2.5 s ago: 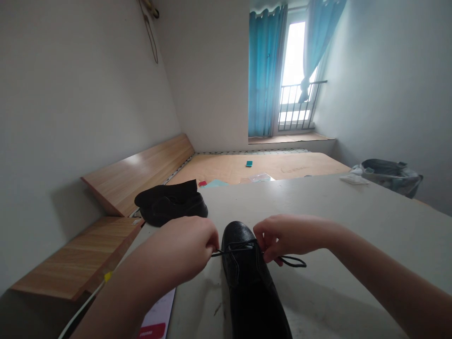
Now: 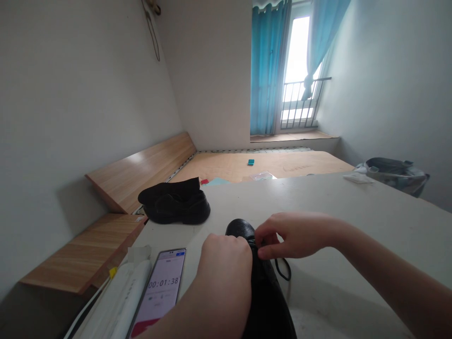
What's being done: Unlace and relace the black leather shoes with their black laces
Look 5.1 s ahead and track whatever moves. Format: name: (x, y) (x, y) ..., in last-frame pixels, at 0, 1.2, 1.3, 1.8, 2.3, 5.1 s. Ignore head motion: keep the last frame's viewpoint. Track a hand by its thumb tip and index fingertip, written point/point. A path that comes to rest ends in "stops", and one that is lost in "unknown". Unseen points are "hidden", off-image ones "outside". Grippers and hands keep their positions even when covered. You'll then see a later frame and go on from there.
black leather shoe: (264, 287) (263, 300) (264, 300) (266, 296) (258, 292) (259, 292)
black shoelace: (272, 259) (252, 242) (253, 243) (254, 241) (257, 238) (257, 232)
left hand: (235, 262)/(240, 269) (238, 259)/(244, 257) (238, 261)/(244, 255) (242, 249)/(248, 246) (257, 198)/(259, 204) (255, 231)/(258, 242)
right hand: (258, 252)/(265, 256) (254, 255)/(266, 266) (257, 264)/(267, 268) (267, 258)/(264, 263) (268, 198)/(274, 210) (271, 119)/(288, 164)

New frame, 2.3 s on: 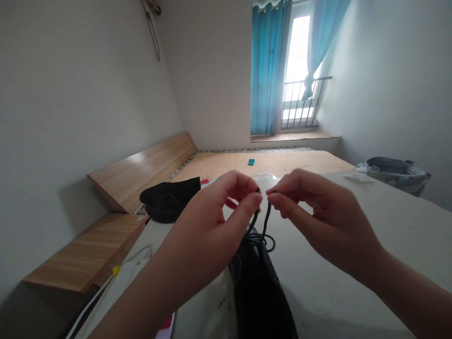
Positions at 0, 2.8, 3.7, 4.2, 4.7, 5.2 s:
black shoelace: (258, 235) (258, 230) (260, 221) (246, 247) (250, 247) (250, 246)
left hand: (258, 197)/(259, 203) (256, 229)/(259, 240) (270, 203)/(265, 236) (225, 186)/(227, 206) (221, 254)/(224, 268) (225, 256)/(218, 274)
right hand: (268, 197)/(274, 209) (271, 120)/(287, 163) (280, 126)/(287, 148) (265, 196)/(279, 212) (278, 260)/(294, 272) (271, 262)/(285, 277)

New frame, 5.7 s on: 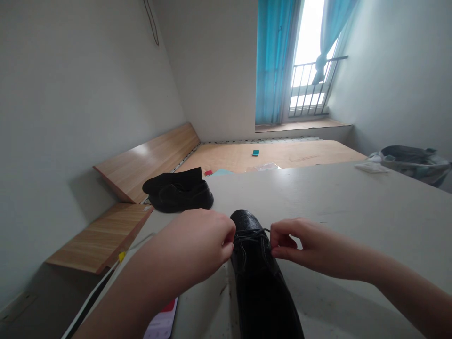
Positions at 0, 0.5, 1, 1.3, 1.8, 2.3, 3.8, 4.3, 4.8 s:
black leather shoe: (262, 279) (263, 280) (263, 282) (266, 286) (270, 290) (260, 303) (260, 303) (269, 333) (262, 298)
black shoelace: (252, 236) (259, 239) (259, 233) (258, 233) (260, 230) (265, 242) (252, 206) (233, 234) (270, 196)
left hand: (232, 241)/(224, 256) (240, 245)/(243, 257) (239, 250)/(238, 268) (244, 261)/(244, 270) (242, 262)/(250, 265) (254, 189)/(254, 195) (239, 168)/(249, 173) (239, 238)/(255, 236) (241, 243)/(253, 245)
right hand: (273, 252)/(282, 258) (270, 258)/(268, 249) (278, 262)/(266, 262) (273, 254)/(266, 260) (269, 254)/(268, 264) (277, 195)/(282, 202) (237, 204)/(252, 248) (214, 242)/(241, 303) (254, 182)/(263, 243)

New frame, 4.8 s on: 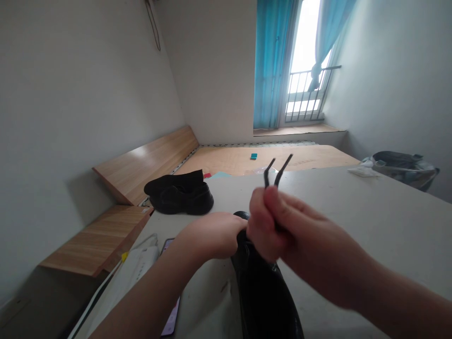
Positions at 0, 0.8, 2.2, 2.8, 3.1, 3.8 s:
black shoelace: (271, 193) (263, 197) (250, 210) (254, 215) (258, 219) (257, 239)
left hand: (243, 240)/(254, 241) (270, 208)/(269, 232) (261, 207)/(247, 233) (250, 214)/(244, 236) (250, 212)/(246, 235) (227, 233)/(228, 228)
right hand: (259, 182)/(266, 232) (259, 159)/(262, 187) (252, 231)/(255, 241) (251, 222)/(251, 224) (254, 194)/(256, 205) (263, 239)/(266, 238)

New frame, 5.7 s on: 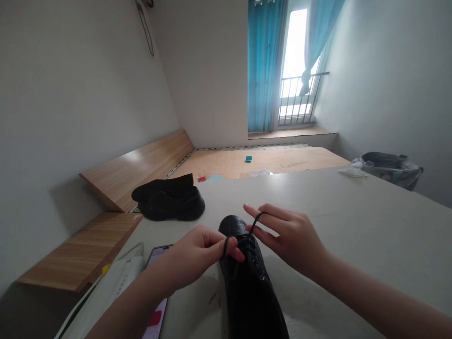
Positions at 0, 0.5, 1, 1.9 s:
black shoelace: (244, 237) (242, 238) (243, 241) (239, 249)
left hand: (242, 241)/(242, 262) (239, 240)/(236, 258) (237, 251)/(246, 256) (233, 256)/(233, 262)
right hand: (253, 225)/(242, 216) (240, 235)/(249, 251) (235, 257)/(241, 262) (238, 257)/(242, 260)

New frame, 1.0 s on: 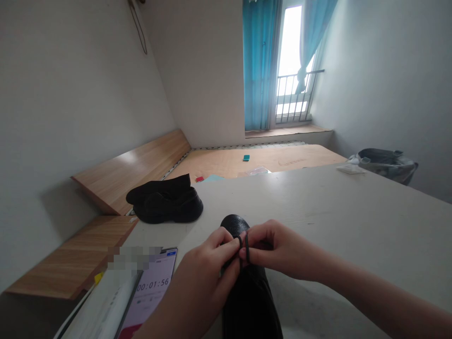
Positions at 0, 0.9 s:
black shoelace: (244, 244) (240, 252)
left hand: (238, 255)/(247, 260) (234, 261)/(234, 267)

